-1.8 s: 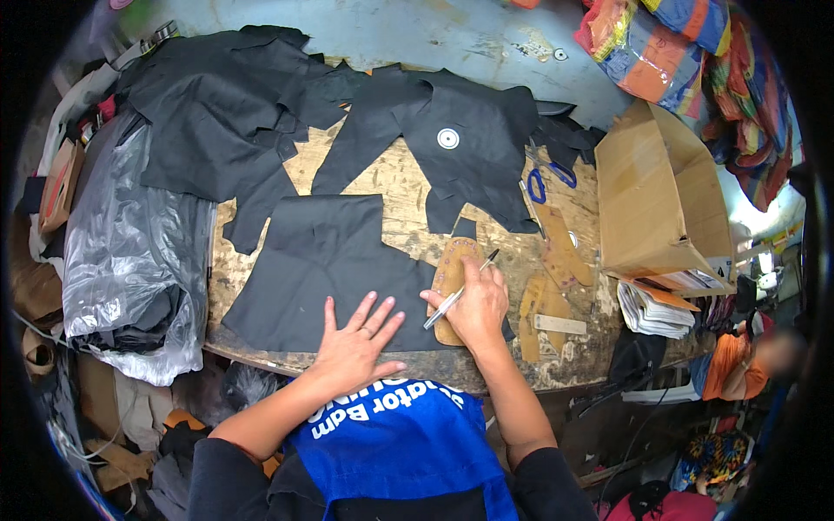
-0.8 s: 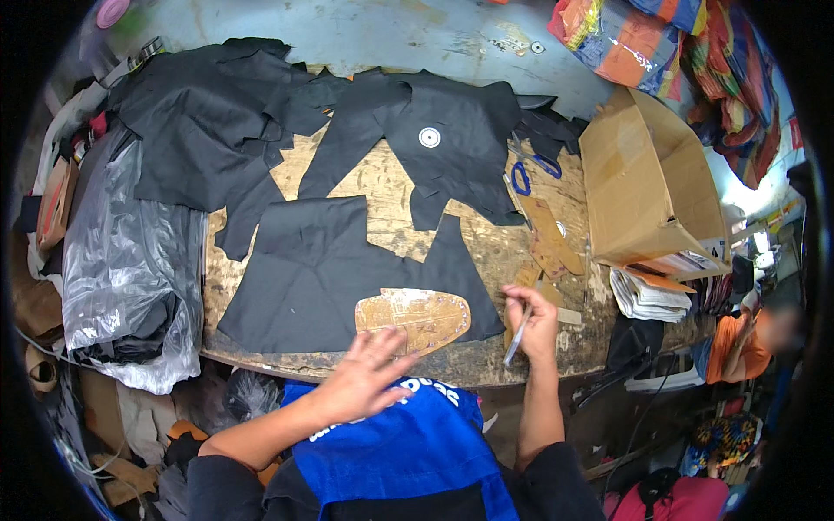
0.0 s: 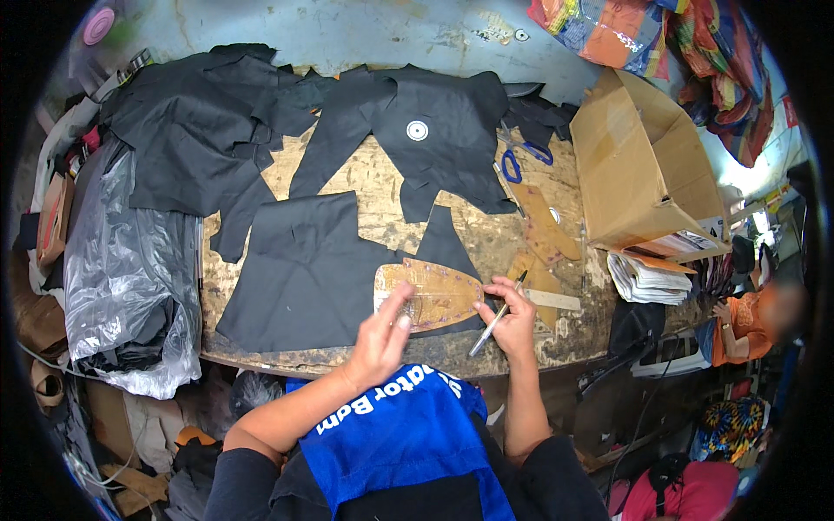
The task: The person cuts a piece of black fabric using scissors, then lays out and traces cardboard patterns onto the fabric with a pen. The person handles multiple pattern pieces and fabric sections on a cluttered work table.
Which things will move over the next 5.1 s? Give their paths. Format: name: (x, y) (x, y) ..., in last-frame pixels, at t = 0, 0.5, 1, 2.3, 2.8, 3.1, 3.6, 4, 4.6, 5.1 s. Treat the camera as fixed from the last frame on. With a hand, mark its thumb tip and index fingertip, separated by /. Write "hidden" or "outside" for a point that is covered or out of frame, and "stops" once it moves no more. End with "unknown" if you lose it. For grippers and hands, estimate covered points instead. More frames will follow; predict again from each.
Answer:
clear ballpoint pen: (496, 317) (495, 311) (481, 295) (439, 236) (450, 240) (521, 261) (445, 343) (428, 328) (454, 335) (480, 325)
oval cardboard pattern with purple marks: (427, 296) (429, 294) (416, 292) (408, 295) (408, 295) (426, 292) (432, 303) (436, 299) (434, 302) (432, 305)
left hand: (408, 324)/(412, 291) (464, 385)/(458, 344) (487, 394)/(472, 331) (477, 392)/(451, 317) (474, 392)/(450, 321) (474, 381)/(450, 317) (478, 271)/(453, 293) (469, 260)/(451, 282) (470, 267)/(454, 282) (473, 269)/(451, 301)
right hand: (478, 306)/(488, 289) (478, 304)/(489, 289) (440, 292)/(434, 279) (408, 249)/(415, 252) (418, 248)/(424, 251) (483, 262)/(487, 269) (417, 337)/(421, 333) (391, 325)/(396, 321) (415, 334)/(421, 333) (444, 329)/(449, 326)

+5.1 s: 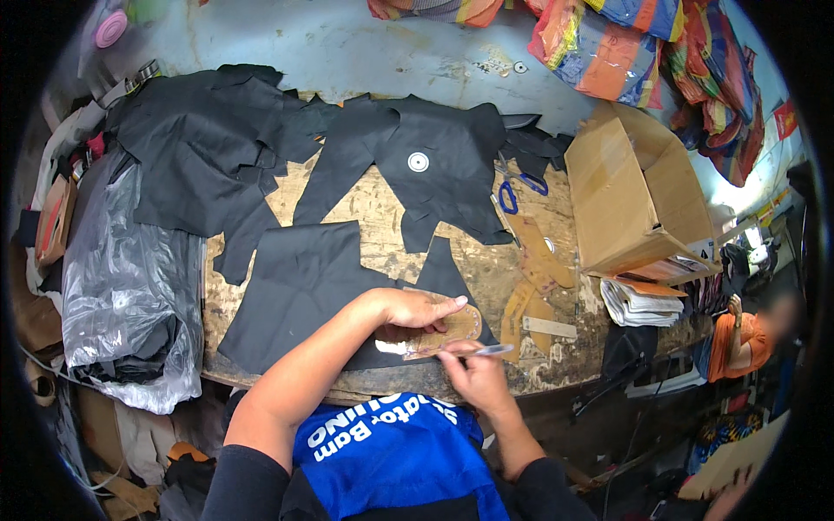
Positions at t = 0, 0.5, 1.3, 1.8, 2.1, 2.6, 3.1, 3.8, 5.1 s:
clear ballpoint pen: (477, 352) (509, 318) (473, 269) (444, 262) (450, 274) (455, 277) (436, 281) (434, 281) (416, 300)
oval cardboard pattern with purple marks: (431, 332) (430, 332) (432, 322) (416, 330) (350, 338) (242, 308) (247, 331) (284, 290) (309, 296)
black fabric piece: (315, 289) (315, 289) (315, 289) (315, 289) (315, 289) (315, 289) (315, 289) (315, 289) (370, 278)
left hand: (471, 298)/(449, 328) (471, 303)/(442, 331) (447, 337)/(450, 321) (429, 387)/(443, 357) (362, 384)/(361, 369) (265, 327)/(220, 295) (258, 328)/(221, 295) (223, 285)/(228, 272) (270, 278)/(260, 273)
right hand: (442, 355)/(447, 352) (482, 327)/(486, 332) (460, 290)/(471, 293) (420, 264)/(419, 266) (425, 269)/(425, 270) (428, 268)/(423, 269) (409, 286)/(410, 288) (411, 286)/(414, 287) (384, 284)/(381, 268)

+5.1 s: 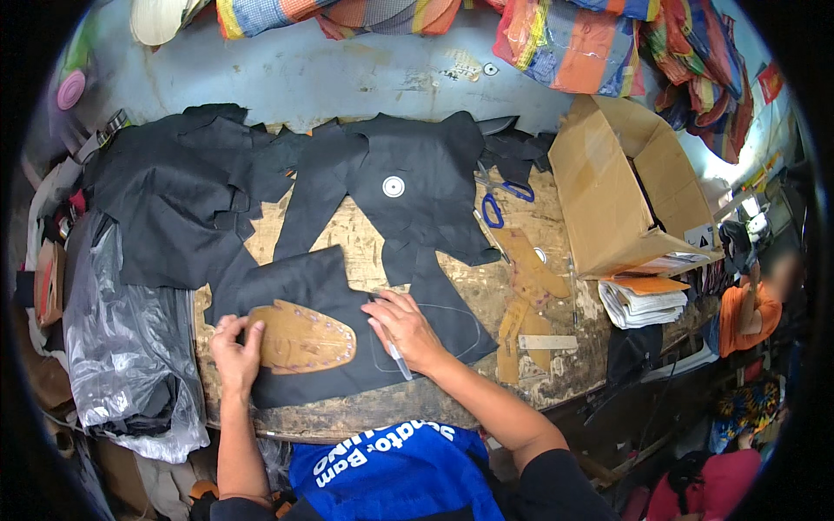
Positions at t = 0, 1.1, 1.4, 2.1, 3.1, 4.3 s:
clear ballpoint pen: (395, 352) (380, 278) (380, 278) (380, 278) hidden hidden
oval cardboard pattern with purple marks: (300, 339) (425, 385) (412, 354) (427, 376) (418, 373) (389, 358)
black fabric piece: (354, 319) (277, 281) stops
long curved cardboard pattern: (532, 264) (521, 258) (581, 266) (433, 336) (414, 341) (382, 341)
bunch of pointed cardboard patterns: (521, 328) (521, 328) (521, 328) (521, 328) (375, 305) (370, 275)
pale cardboard strip: (547, 343) (547, 343) (547, 343) (547, 343) (532, 347) (420, 325)
small notched cardboard pattern: hidden hidden hidden (516, 284) (516, 284) (414, 354)
left hand: (259, 325)/(249, 321) (418, 343)/(418, 333) (404, 317)/(406, 303) (427, 341)/(402, 282) (373, 313)/(352, 260) (371, 298)/(372, 277)
right hand: (371, 319)/(366, 305) (512, 278)/(537, 270) (565, 270)/(570, 264) (502, 335)/(549, 321) (515, 348)/(546, 338) (405, 321)/(405, 312)

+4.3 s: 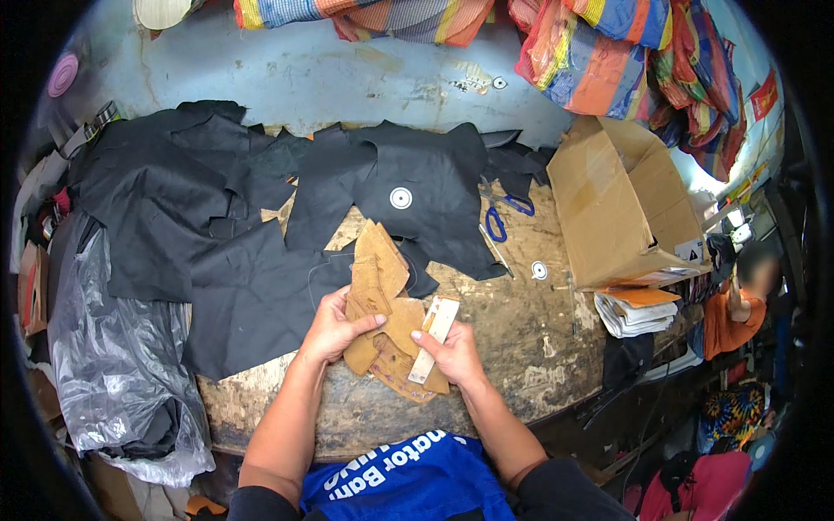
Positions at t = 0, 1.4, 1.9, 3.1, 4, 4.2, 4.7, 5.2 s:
oval cardboard pattern with purple marks: (401, 374) (385, 386) (382, 386) (381, 384) stops
long curved cardboard pattern: (395, 357) (412, 368) (409, 368) (408, 364) (409, 360) stops
bunch of pointed cardboard patterns: (378, 289) (364, 295) (360, 293) (363, 291) (360, 296) (362, 293) (390, 281) (378, 293)
pale cardboard strip: (433, 340) (402, 327) (433, 329) (493, 330) stops
small notched cardboard pattern: (437, 371) (428, 272) (432, 290) (460, 296) stops
left hand: (382, 314)/(382, 291) (368, 311)/(368, 288) (365, 311)/(367, 288) (362, 312)/(362, 289) (365, 319)/(363, 288) (363, 317)/(360, 286) (359, 316)/(361, 285) (359, 309)/(362, 284)
right hand: (413, 336)/(412, 326) (419, 261)/(398, 271) (486, 254)/(407, 298) (381, 314)/(395, 300) (398, 271)/(387, 257) (411, 262)/(404, 246) (428, 244)/(420, 234) (394, 266)/(386, 253)

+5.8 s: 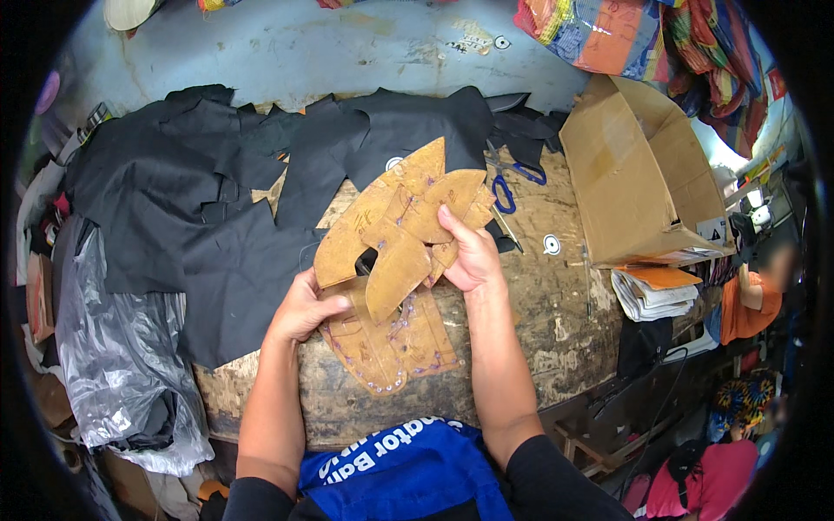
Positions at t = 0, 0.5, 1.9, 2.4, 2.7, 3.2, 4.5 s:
oval cardboard pattern with purple marks: (373, 357) (385, 368) (335, 320) (318, 277) (320, 281) (296, 249) (296, 249)
long curved cardboard pattern: (420, 339) (428, 339) (352, 267) (323, 238) (331, 241) hidden hidden
bunch of pointed cardboard patterns: (397, 232) (404, 223) (400, 291) (376, 291) (382, 271) (379, 263) (350, 263)
left hand: (348, 302)/(351, 269) (414, 330)/(377, 284) (309, 277)/(301, 244) (321, 269)/(319, 244) (319, 264)/(287, 218) (321, 268)/(316, 243) (325, 267)/(317, 248)
right hand: (443, 209)/(430, 193) (450, 211)/(440, 188) (393, 261)/(396, 247) (374, 261)/(374, 247) (400, 244)/(397, 223) (420, 229)/(421, 210) (417, 228)/(392, 213)

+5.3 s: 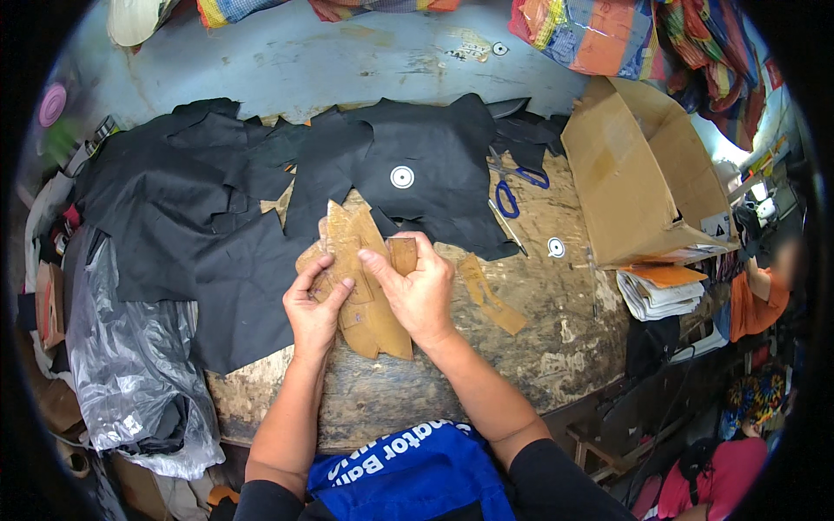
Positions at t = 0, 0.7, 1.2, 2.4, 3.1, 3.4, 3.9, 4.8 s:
bunch of pointed cardboard patterns: (361, 281) (344, 276) (258, 257) (257, 253) (282, 242) (282, 251) stops
orange notebook: (666, 276) (666, 275) (668, 280) (390, 355) (393, 404) stops
wide taped cardboard pattern: hidden hidden hidden hidden (379, 450) (386, 445) (452, 321) (547, 284)
small tapered cardboard strip: hidden hidden hidden hidden hidden hidden (388, 410) (403, 380)
left hand: (352, 281)/(337, 260) (325, 269)/(318, 252) (233, 258)/(224, 248) (233, 255)/(206, 271) (254, 249)/(252, 238) (247, 255)/(254, 241) (252, 246)/(260, 238) (258, 249)/(263, 238)
right hand: (363, 254)/(392, 241) (683, 278)/(695, 310) (675, 281)/(672, 287) (402, 326)/(371, 300) (442, 488)/(416, 446) (438, 455)/(420, 427) (510, 322)/(502, 316) (429, 388)/(425, 380)

